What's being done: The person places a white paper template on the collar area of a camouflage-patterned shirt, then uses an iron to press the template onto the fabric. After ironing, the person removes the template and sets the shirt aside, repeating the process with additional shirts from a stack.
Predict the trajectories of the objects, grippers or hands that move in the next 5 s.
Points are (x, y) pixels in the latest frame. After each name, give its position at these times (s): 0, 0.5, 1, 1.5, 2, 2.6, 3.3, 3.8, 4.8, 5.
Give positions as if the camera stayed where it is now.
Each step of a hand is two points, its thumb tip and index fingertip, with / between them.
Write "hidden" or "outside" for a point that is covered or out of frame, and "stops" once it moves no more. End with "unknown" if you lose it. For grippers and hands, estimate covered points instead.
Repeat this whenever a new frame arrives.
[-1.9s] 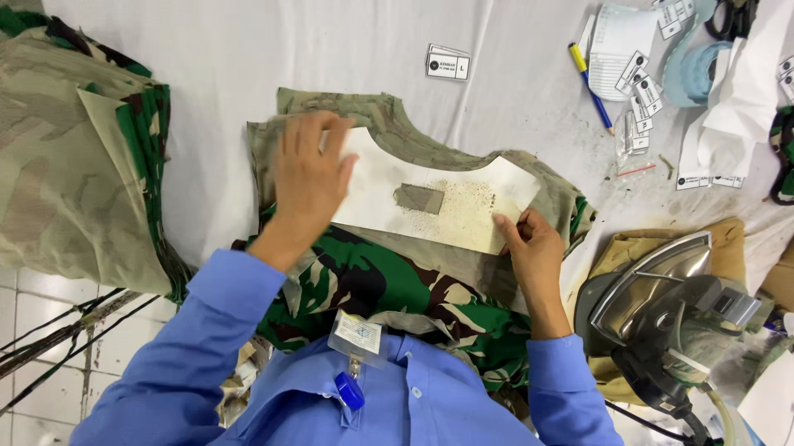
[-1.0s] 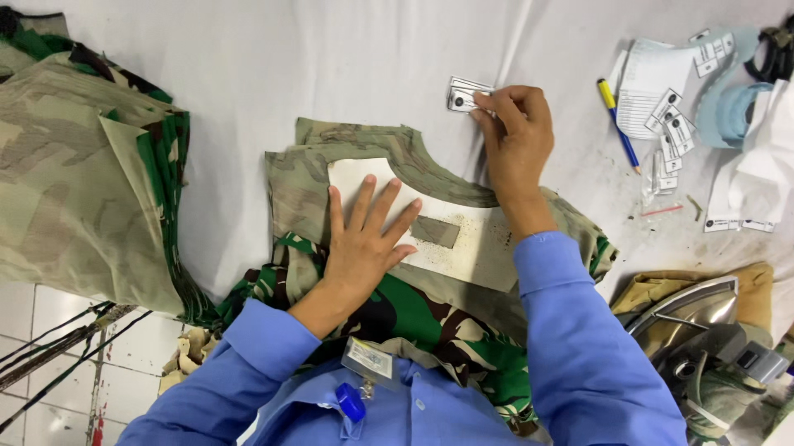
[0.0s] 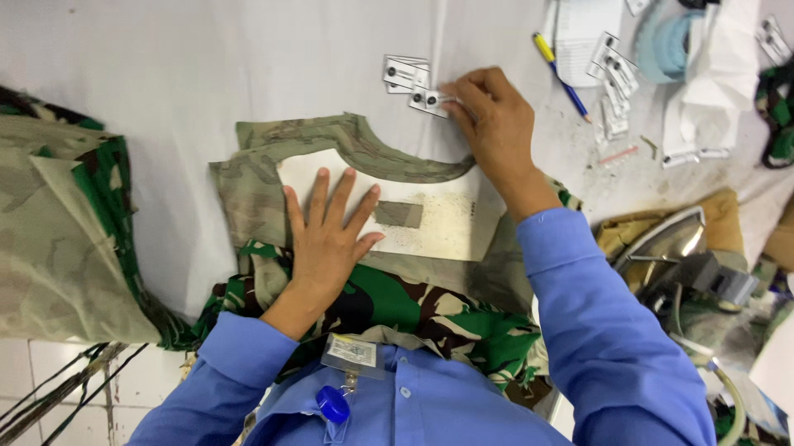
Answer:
white paper collar template: (397, 213) (397, 213) (397, 213) (397, 213) (397, 213) (397, 213) (397, 213) (387, 226) (377, 32) (377, 32)
steam iron: (676, 273) (676, 273) (676, 273) (676, 273) (649, 294) (526, 278) (503, 281) (637, 288) (656, 292) (656, 292)
small white size label: (444, 102) (466, 205) (392, 217) (394, 219) (397, 217) (396, 219) (387, 226) (387, 226) hidden hidden
camouflage shirt panel: (403, 310) (403, 310) (403, 310) (403, 310) (403, 310) (403, 310) (403, 310) (403, 310) (387, 238) (388, 232)
left hand: (381, 236)/(376, 191) (380, 232)/(372, 191) (376, 236)/(367, 197) (377, 236)/(368, 196) (371, 238)/(380, 205) (371, 244)/(377, 209) (300, 191)/(270, 158) (262, 197)/(260, 193) (291, 198)/(284, 185) (274, 149)/(271, 139)
right hand: (444, 99)/(449, 91) (466, 206)/(471, 200) (408, 239)/(408, 216) (416, 241)/(409, 218) (695, 272)/(766, 251) (523, 276)/(530, 227) (492, 287)/(490, 247) (627, 291)/(672, 254) (526, 231)/(533, 217) (533, 201)/(543, 186)

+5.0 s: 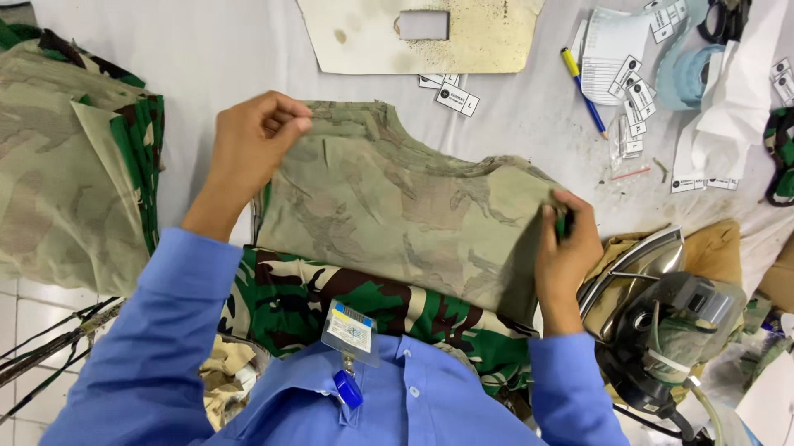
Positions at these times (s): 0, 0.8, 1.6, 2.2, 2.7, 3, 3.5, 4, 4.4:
white paper collar template: (423, 26) (423, 26) (423, 26) (423, 26) (423, 26) (437, 31) (384, 143) (416, 211) (417, 203)
camouflage shirt panel: (407, 217) (401, 218) (398, 229) (407, 212) (406, 252) stops
left hand: (309, 123)/(307, 113) (310, 128)/(307, 128) (332, 157)/(344, 133) (358, 216)/(336, 131) (334, 113)/(307, 48) (321, 3)/(299, 3) (247, 110)/(249, 98) (319, 145)/(322, 127) (380, 195)/(384, 167)
right hand: (548, 207)/(559, 193) (557, 215)/(555, 213) (494, 265)/(497, 260) (549, 198)/(573, 174) (481, 204)/(489, 179) (377, 186)/(367, 160) (516, 199)/(481, 187) (516, 208)/(526, 206) (507, 188)/(519, 191)

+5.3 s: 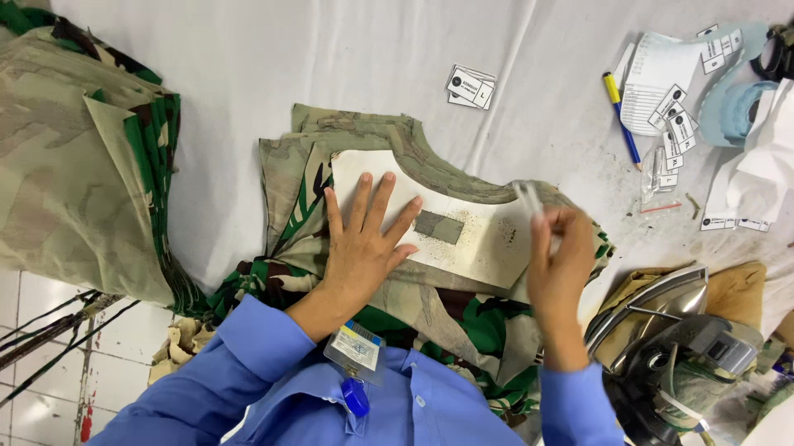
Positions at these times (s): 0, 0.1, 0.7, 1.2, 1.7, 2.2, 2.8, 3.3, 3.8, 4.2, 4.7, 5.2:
steam iron: (676, 351) (676, 351) (676, 351) (676, 351) (676, 351) (676, 351) (676, 351) (676, 351) (668, 350) (653, 348) (522, 281) (546, 326)
small white size label: (528, 198) (517, 234) (517, 233) (456, 223) (447, 229) (447, 230) (446, 230) (446, 230) (442, 228) stops
left hand: (414, 243)/(421, 198) (415, 243)/(421, 198) (420, 243)/(425, 200) (417, 245)/(425, 201) (417, 248)/(424, 204) (413, 252)/(433, 217) (414, 253)/(429, 217) (413, 253)/(429, 222) (389, 240)/(426, 218) (388, 244)/(428, 223) (407, 254)/(422, 224) (365, 194)/(338, 150)
right hand: (538, 214)/(544, 224) (523, 244)/(529, 250) (524, 244)/(531, 249) (463, 250)/(465, 232) (459, 259)/(457, 234) (459, 259)/(455, 234) (455, 261)/(454, 235) (453, 263)/(452, 237) (717, 339)/(757, 355) (693, 346)/(703, 338) (501, 305)/(505, 260) (560, 310)/(580, 274)

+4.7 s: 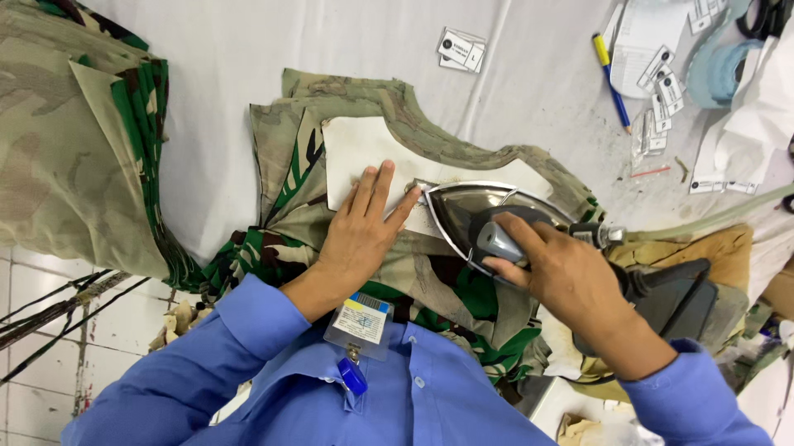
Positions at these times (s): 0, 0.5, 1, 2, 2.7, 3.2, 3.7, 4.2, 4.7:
white paper collar template: (432, 186) (432, 186) (438, 200) outside stops
steam iron: (515, 235) (535, 267) (647, 287) (659, 270) stops
camouflage shirt panel: hidden (409, 289) (409, 289) (414, 267) (421, 234) (434, 210) (426, 201) stops
left hand: (401, 221)/(416, 189) (358, 160)/(329, 114) (344, 144)/(338, 147) (340, 216)/(336, 215) (348, 185)/(349, 144) (401, 205)/(413, 158) (300, 74)/outside outside unknown
right hand: (495, 264)/(498, 220) (554, 271)/(573, 238) (664, 293)/(765, 275) (493, 287)/(493, 271) (512, 248)/(507, 242) (499, 212)/(489, 187) (509, 217)/(529, 189) (514, 210)/(533, 186) (508, 216)/(526, 190)

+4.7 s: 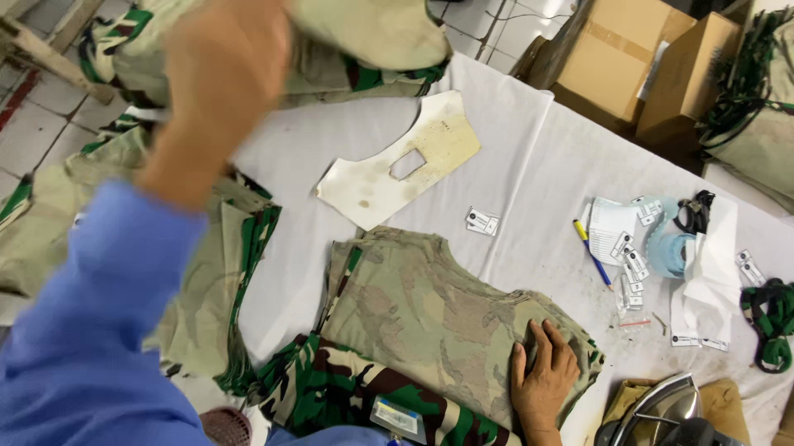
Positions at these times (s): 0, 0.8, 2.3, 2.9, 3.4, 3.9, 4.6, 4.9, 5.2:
camouflage shirt panel: (324, 59) (348, 145) (178, 353) outside outside (444, 426) (448, 362) (450, 355) (465, 359)
right hand: (519, 346)/(532, 325) (519, 344)/(531, 325) (334, 432)/(325, 430) outside outside outside/(553, 419) (558, 386)/(559, 378) (552, 397)/(578, 382) (539, 366)/(567, 337)

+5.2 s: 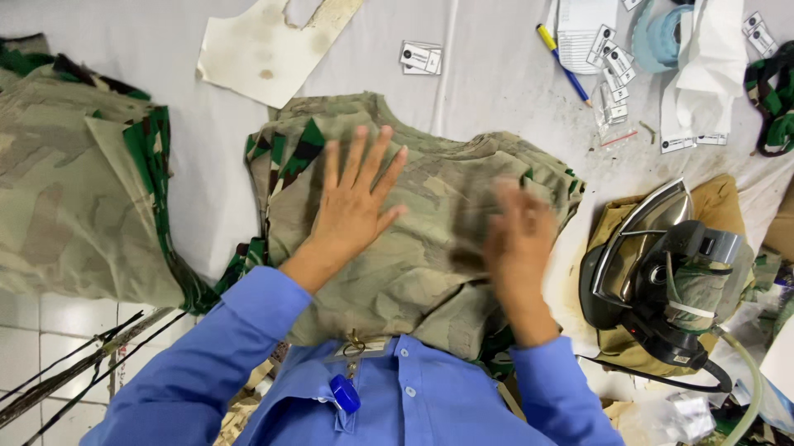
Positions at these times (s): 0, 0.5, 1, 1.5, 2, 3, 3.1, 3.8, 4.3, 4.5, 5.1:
white paper collar template: (288, 27) (288, 27) outside outside outside (426, 187) (427, 183) (422, 175) (419, 179) stops
small white size label: hidden hidden hidden outside (642, 33) (652, 132) (573, 210) (486, 196) (481, 192) (480, 191) (475, 188)
light blue label backing roll: (660, 37) (660, 37) (660, 37) outside outside (653, 33) stops
left hand: (409, 202)/(406, 148) (399, 200)/(376, 128) (245, 76)/(204, 76) (222, 65)/(206, 81) (201, 60)/(188, 76) (341, 160)/(341, 155) (343, 151)/(339, 143) (408, 202)/(406, 155) (406, 208)/(400, 160) stops
right hand: (506, 217)/(530, 177) (527, 176)/(533, 159) (655, 21)/(651, 17) outside (638, 0)/outside (634, 107)/(634, 111) (567, 193)/(562, 183) (486, 193)/(480, 194) (483, 194)/(481, 193) (483, 195)/(481, 194) (480, 191)/(479, 188)

